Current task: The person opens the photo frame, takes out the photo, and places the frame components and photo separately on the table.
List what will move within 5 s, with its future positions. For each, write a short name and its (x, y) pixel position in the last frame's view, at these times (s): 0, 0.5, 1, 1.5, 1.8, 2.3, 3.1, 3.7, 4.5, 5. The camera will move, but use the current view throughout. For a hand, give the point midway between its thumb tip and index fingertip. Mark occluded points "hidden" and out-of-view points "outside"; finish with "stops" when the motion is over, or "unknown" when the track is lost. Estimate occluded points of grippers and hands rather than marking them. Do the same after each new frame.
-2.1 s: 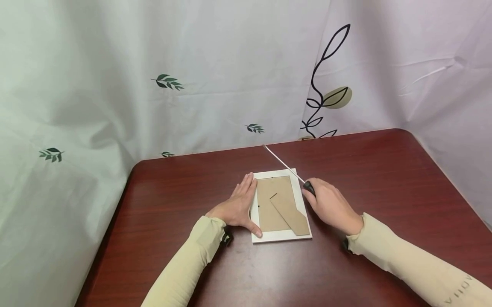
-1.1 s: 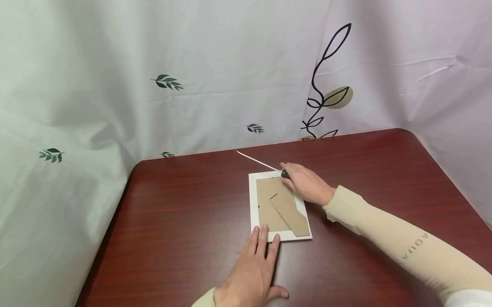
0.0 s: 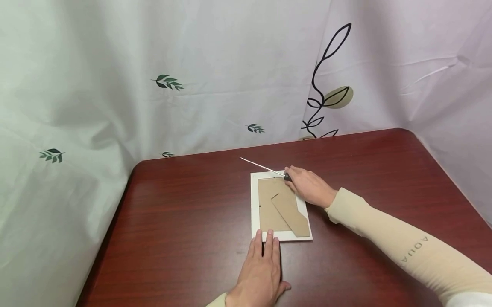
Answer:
screwdriver with black and yellow handle: (282, 175) (289, 176) (298, 180) (305, 186) (308, 190) (311, 193) (314, 197) (314, 198) (315, 202) (317, 203)
left hand: (282, 266) (276, 258) (269, 244) (265, 234) (260, 226) (259, 224) (259, 221) (258, 218) (258, 207) (258, 204)
right hand: (284, 176) (291, 178) (301, 182) (310, 189) (313, 194) (316, 202) (318, 206) (318, 208) (319, 212) (320, 214)

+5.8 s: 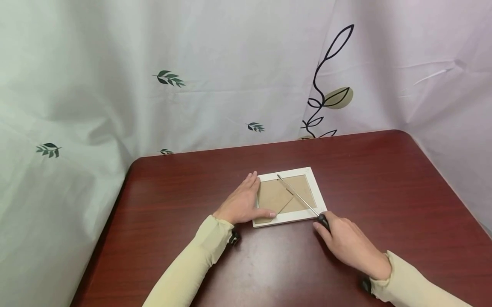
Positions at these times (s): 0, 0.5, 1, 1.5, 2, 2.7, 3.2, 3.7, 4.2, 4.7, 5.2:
screwdriver with black and yellow handle: (317, 216) (313, 219) (311, 221) stops
right hand: (318, 229) (315, 232) (313, 234) (311, 235) (311, 236) (311, 236) (309, 235) stops

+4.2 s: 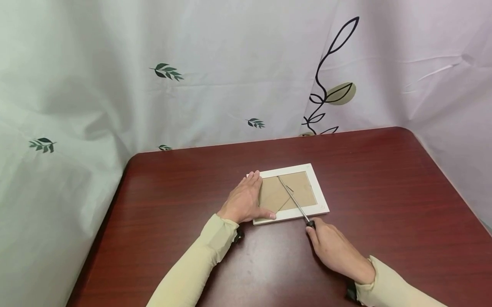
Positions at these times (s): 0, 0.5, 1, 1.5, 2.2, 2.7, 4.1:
screwdriver with black and yellow handle: (308, 221) (309, 221) (308, 221) (309, 220) (322, 213) (343, 202) (392, 197)
right hand: (308, 233) (308, 233) (307, 232) (308, 233) (322, 217) (347, 206) (400, 202)

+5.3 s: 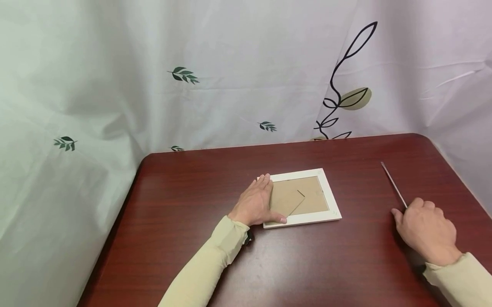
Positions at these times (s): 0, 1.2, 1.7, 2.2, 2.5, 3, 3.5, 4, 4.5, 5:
right hand: (410, 216) (326, 217) (326, 217) (328, 215) (330, 214) (330, 202) (330, 197) (328, 188) (325, 183) (321, 179)

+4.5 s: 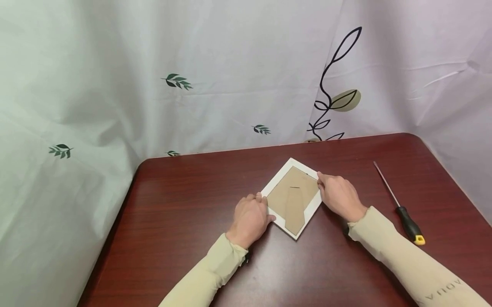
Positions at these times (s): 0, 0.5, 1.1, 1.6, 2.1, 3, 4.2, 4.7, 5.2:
left hand: (266, 214) (268, 218) (275, 225) (278, 227) (280, 231) (283, 231) (281, 229) (277, 228) (271, 226)
right hand: (318, 184) (315, 179) (308, 172) (303, 167) (298, 165) (294, 168) (297, 167) (303, 161) (300, 165)

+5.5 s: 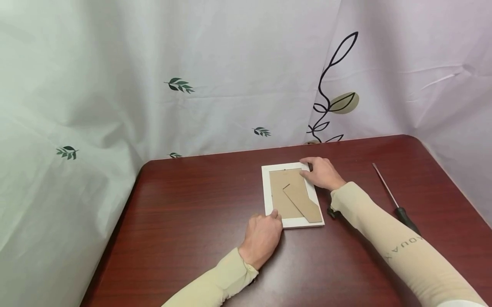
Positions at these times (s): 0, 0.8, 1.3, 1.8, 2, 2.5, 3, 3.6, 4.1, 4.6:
white wooden photo frame: (292, 194) (295, 191) (297, 188) (298, 184) (299, 183) (298, 182) (298, 183) (294, 184) stops
left hand: (271, 226) (276, 228) (283, 229) (288, 223) (288, 222) (290, 221) (295, 224) (292, 222) (290, 220) (298, 218)
right hand: (299, 166) (299, 161) (300, 154) (304, 143) (305, 142) (301, 142) (294, 141) (293, 144) (292, 147) (281, 150)

